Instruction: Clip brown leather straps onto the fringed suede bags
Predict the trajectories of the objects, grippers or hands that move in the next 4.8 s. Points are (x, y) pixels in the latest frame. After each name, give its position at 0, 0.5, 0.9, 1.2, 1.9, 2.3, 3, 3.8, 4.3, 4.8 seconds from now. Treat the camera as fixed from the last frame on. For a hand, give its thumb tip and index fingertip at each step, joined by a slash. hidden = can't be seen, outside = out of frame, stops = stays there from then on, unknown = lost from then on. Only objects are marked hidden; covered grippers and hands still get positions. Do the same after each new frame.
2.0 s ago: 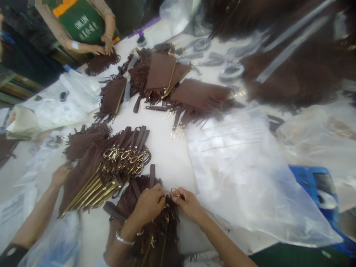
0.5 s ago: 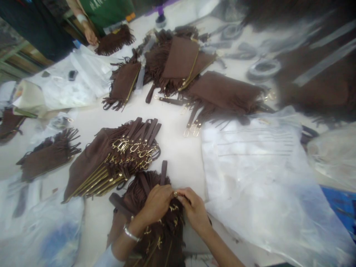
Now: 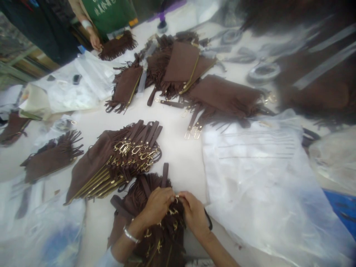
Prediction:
stack of brown fringed suede bags: (149, 224) (149, 223) (150, 225) (142, 193) (141, 211) (140, 222) (142, 222) (141, 214) (135, 197) (131, 195)
brown leather strap with gold clasp: (200, 211) (200, 213) (201, 217) (185, 209) (137, 185) (142, 175) (142, 175) hidden hidden hidden
left hand: (172, 195)/(172, 203) (172, 194)/(173, 203) (173, 196)/(173, 205) (170, 177)/(168, 179) unknown
right hand: (183, 198)/(178, 199) (183, 199)/(178, 202) (184, 206)/(176, 200) (165, 181)/(163, 176) (136, 184)/(139, 178) (183, 180)/(179, 183) (175, 207)/(173, 201) (176, 207)/(170, 200) (178, 188)/(175, 190) (177, 158)/(171, 150)

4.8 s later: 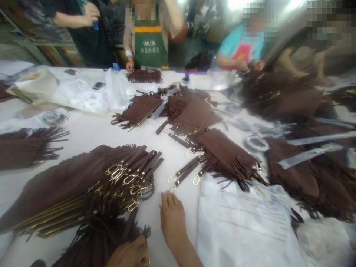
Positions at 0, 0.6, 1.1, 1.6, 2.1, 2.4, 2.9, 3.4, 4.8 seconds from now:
stack of brown fringed suede bags: (97, 245) outside outside outside outside outside outside outside outside
brown leather strap with gold clasp: (186, 168) (178, 205) (170, 240) outside outside outside outside outside hidden
brown leather strap with gold clasp: (188, 174) (188, 174) (188, 174) (188, 174) (188, 174) (188, 174) (188, 174) (188, 174) (183, 208)
left hand: (140, 263)/(146, 266) (142, 260)/(144, 266) (138, 263)/outside (140, 261)/(143, 266) (140, 263)/outside (139, 262)/(143, 266) (140, 263)/outside (143, 260)/(145, 266) outside
right hand: (171, 203)/(167, 190) (166, 206)/(164, 200) (169, 234)/(163, 227) outside outside outside outside outside (173, 221)/(170, 220)

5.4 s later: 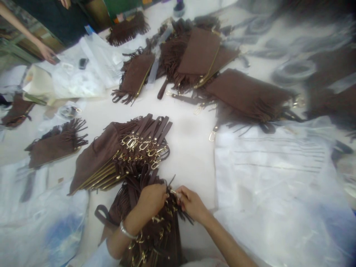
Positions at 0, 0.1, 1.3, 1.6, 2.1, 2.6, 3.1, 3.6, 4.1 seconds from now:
stack of brown fringed suede bags: (145, 226) (144, 225) (142, 223) (142, 223) (140, 220) (134, 201) (138, 223) (142, 224) (141, 227)
brown leather strap with gold clasp: (182, 198) (182, 197) (195, 193) (195, 192) (197, 187) (137, 183) hidden hidden hidden
brown leather strap with gold clasp: (216, 128) (216, 128) (216, 128) (216, 128) (216, 128) (216, 128) (216, 132) (180, 185) (180, 197)
left hand: (165, 194)/(164, 196) (164, 195)/(165, 195) (160, 195)/(166, 196) (160, 195)/(166, 196) (161, 195)/(166, 197) (173, 198)/(172, 199) (167, 192)/(162, 198) (164, 199)/(160, 205) (164, 197)/(166, 198)
right hand: (179, 194)/(177, 199) (178, 192)/(177, 200) (176, 195)/(172, 200) (176, 195)/(172, 200) (180, 190)/(175, 186) (135, 187)/(141, 184) (209, 143)/(206, 144) (176, 188)/(174, 185) (173, 200)/(172, 200)

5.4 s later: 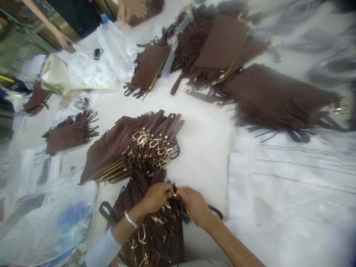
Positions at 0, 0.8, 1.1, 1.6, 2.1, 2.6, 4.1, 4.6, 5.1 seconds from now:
brown leather strap with gold clasp: (205, 205) (205, 180) (153, 178) hidden hidden hidden hidden hidden hidden
brown leather strap with gold clasp: hidden hidden hidden hidden hidden hidden (208, 123) (203, 165) (197, 221)
left hand: (169, 194)/(172, 197) (172, 193)/(173, 198) (178, 205)/(182, 203) (166, 199)/(161, 208) (169, 205)/(164, 208) (165, 205)/(160, 213) unknown
right hand: (181, 199)/(177, 200) (185, 184)/(183, 181) (156, 179)/(157, 182) (181, 189)/(178, 190) (179, 206)/(175, 203) (185, 208)/(182, 208) (201, 147)/(193, 141) unknown

